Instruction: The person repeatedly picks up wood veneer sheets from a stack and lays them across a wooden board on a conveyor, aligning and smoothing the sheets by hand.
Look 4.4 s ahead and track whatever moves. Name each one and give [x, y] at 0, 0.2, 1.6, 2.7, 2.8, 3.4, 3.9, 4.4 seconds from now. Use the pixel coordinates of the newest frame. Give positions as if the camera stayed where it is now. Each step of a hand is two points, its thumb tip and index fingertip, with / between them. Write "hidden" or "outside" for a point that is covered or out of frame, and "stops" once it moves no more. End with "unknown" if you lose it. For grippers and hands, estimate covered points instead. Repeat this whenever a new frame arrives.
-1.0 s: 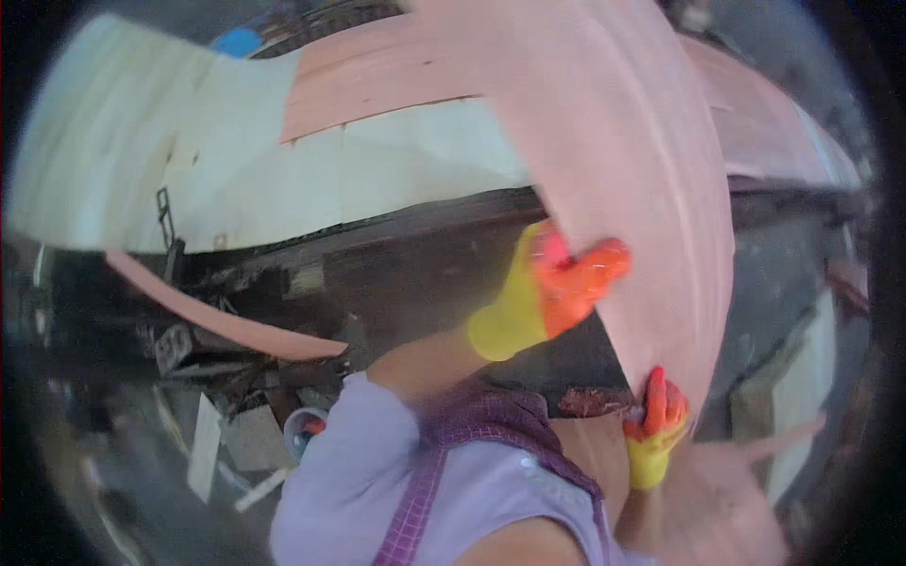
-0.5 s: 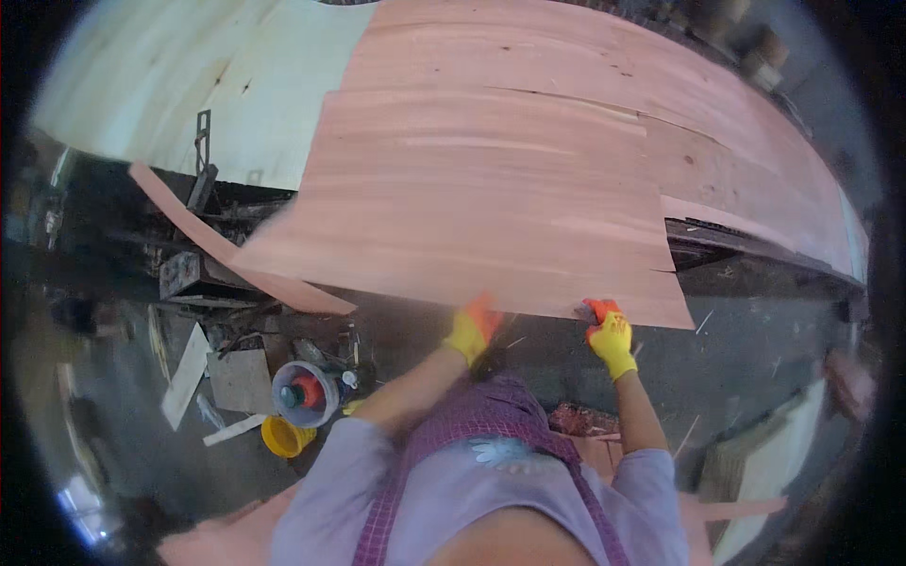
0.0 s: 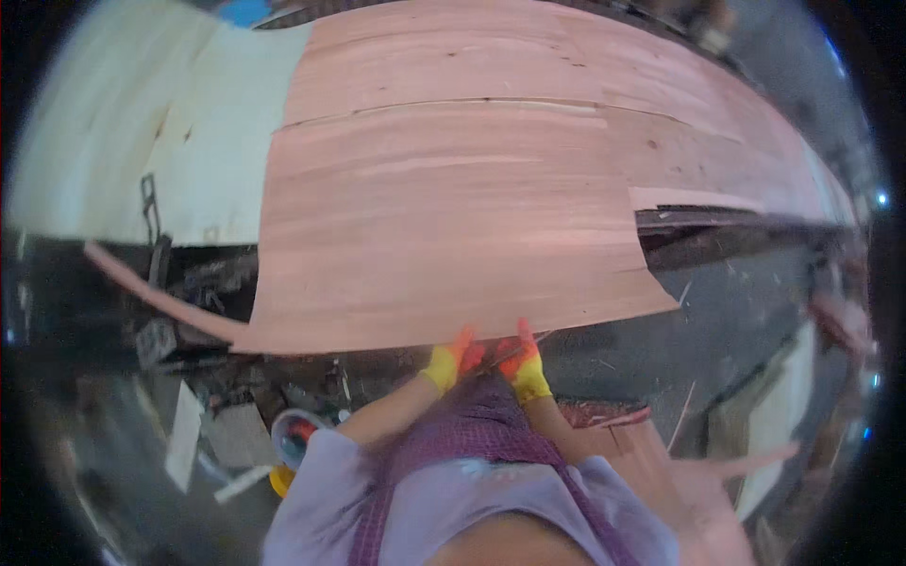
large pink wood veneer sheet: [446, 226] [448, 228] [424, 235] [433, 240] [434, 240] [458, 204] [457, 232] [396, 200]
left hand: [467, 328]/[476, 338] [411, 318]/[424, 335] [267, 304]/[264, 296] [261, 307]/[259, 302] [260, 306]/[258, 302] [249, 289]/[248, 295] [321, 240]/[310, 218] [346, 218]/[329, 206]
right hand: [526, 327]/[518, 325] [512, 321]/[507, 324] [538, 341]/[533, 347] [532, 342]/[527, 348] [533, 340]/[525, 345] [510, 263]/[520, 257] [525, 355]/[517, 363] [438, 233]/[435, 235]

